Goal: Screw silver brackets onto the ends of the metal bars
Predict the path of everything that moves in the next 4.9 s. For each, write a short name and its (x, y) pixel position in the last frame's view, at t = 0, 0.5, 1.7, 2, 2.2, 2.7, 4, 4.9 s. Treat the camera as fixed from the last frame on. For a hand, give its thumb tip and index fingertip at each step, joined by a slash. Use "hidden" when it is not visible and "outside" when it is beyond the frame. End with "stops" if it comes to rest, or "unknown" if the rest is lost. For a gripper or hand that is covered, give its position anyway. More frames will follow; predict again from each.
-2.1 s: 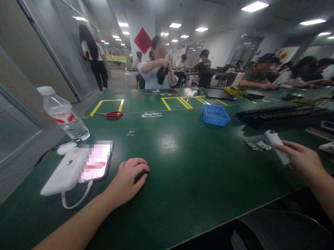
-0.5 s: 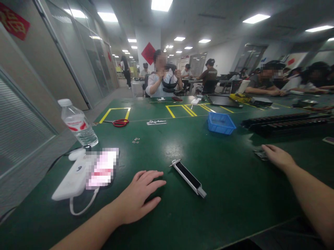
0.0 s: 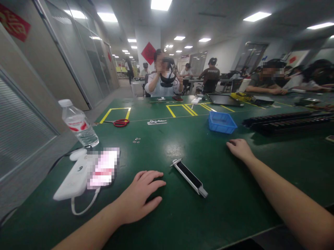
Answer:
silver metal bar with black strip: (189, 178) (189, 178) (190, 178) (190, 178) (190, 178) (182, 179) (175, 182) (175, 183)
pile of silver brackets and washers: hidden (165, 151) (172, 150) (163, 153) (156, 156) (135, 165) (136, 170) (135, 172)
left hand: (158, 198)/(167, 186) (158, 200)/(167, 188) (177, 150)/(172, 144) (172, 149)/(172, 148) (168, 151)/(167, 151) (142, 161)/(142, 163) (136, 175)/(141, 169) (139, 175)/(143, 166)
right hand: (224, 140)/(226, 137) (162, 136)/(158, 146) (183, 179)/(177, 155) (183, 179)/(177, 157) (183, 179)/(177, 158) (174, 177)/(172, 159) (167, 178)/(163, 163) (167, 178)/(164, 163)

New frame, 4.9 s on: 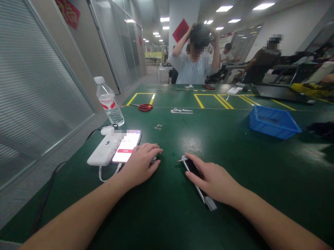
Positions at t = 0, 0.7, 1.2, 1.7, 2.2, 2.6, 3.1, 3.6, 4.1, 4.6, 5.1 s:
silver metal bar with black strip: (197, 180) (197, 180) (197, 179) (197, 179) (197, 180) (195, 187) (193, 191) (193, 191) (196, 188) stops
small silver ring washer: hidden hidden hidden hidden hidden (171, 168) (171, 169) (169, 186) stops
left hand: (158, 161)/(162, 153) (157, 160)/(165, 156) (159, 159)/(164, 161) (159, 162)/(165, 164) (161, 164)/(171, 166) (166, 167)/(173, 170) (168, 168)/(174, 170) (168, 170)/(174, 169) (169, 183)/(170, 178) (167, 174)/(168, 171) (168, 188)/(171, 187)
right hand: (187, 172)/(185, 155) (188, 172)/(185, 154) (188, 172)/(185, 154) (188, 172)/(185, 155) (188, 172)/(185, 155) (186, 186)/(183, 160) (184, 189)/(178, 165) (185, 186)/(179, 162) (188, 185)/(184, 161) stops

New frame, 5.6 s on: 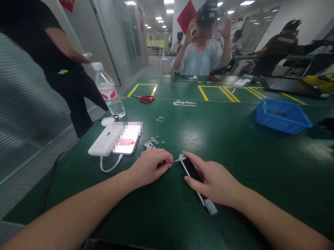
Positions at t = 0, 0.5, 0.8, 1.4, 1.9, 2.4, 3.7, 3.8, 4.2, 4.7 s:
silver metal bar with black strip: (195, 180) (194, 181) (194, 181) (194, 181) (194, 181) (194, 182) (187, 187) stops
left hand: (169, 165)/(171, 166) (170, 165)/(170, 166) (171, 165)/(172, 168) (172, 167)/(172, 166) (173, 166)/(175, 165) (172, 167)/(175, 164) (172, 166)/(175, 163) (172, 165)/(175, 163) (172, 166)/(176, 160) (167, 161)/(171, 146)
right hand: (187, 176)/(182, 154) (186, 179)/(180, 156) (186, 180)/(180, 156) (186, 179)/(180, 156) (186, 179)/(180, 156) (186, 179)/(180, 156) (183, 188)/(179, 153) (182, 188)/(179, 153) (181, 187)/(178, 155) (184, 180)/(181, 154)

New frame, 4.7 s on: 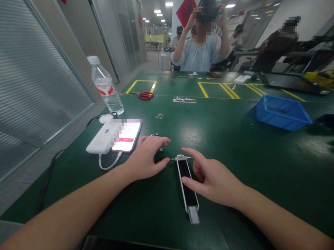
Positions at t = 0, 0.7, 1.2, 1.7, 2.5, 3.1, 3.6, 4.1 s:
left hand: (167, 159)/(171, 143) (159, 152)/(166, 144) (159, 148)/(166, 144) (177, 161)/(177, 153) (182, 171)/(184, 166) (171, 164)/(175, 161) stops
right hand: (184, 178)/(181, 151) (183, 174)/(178, 154) (183, 173)/(178, 154) (187, 172)/(179, 162) (189, 169)/(187, 173) (193, 156)/(193, 161) (193, 156)/(192, 160) (193, 157)/(190, 161)

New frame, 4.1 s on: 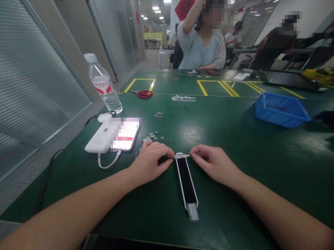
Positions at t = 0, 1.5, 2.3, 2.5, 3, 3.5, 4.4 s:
left hand: (170, 160)/(173, 159) (171, 159)/(174, 157) (167, 159)/(168, 136) (166, 160)/(163, 127) (158, 152)/(167, 137) (163, 153)/(171, 147) (166, 157)/(172, 152)
right hand: (192, 155)/(190, 159) (187, 158)/(184, 158) (189, 162)/(184, 155) (189, 162)/(184, 154) (189, 161)/(184, 155) (190, 160)/(185, 156) (189, 158)/(185, 159)

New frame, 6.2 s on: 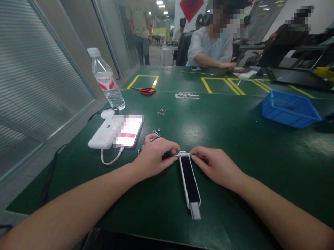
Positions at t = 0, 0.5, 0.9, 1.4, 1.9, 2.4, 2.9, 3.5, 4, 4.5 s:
left hand: (174, 157)/(178, 152) (169, 156)/(170, 138) (156, 144)/(158, 130) (157, 143)/(159, 126) (159, 144)/(160, 126) (159, 146)/(165, 130) (159, 147)/(167, 139) (160, 149)/(169, 143) (180, 173)/(192, 176) (184, 183)/(191, 184)
right hand: (192, 156)/(188, 158) (193, 158)/(187, 155) (194, 160)/(187, 155) (194, 160)/(187, 155) (194, 160)/(187, 156) (194, 160)/(187, 155) (194, 160)/(187, 156) (194, 160)/(187, 155) (192, 168)/(184, 163) (188, 180)/(183, 180)

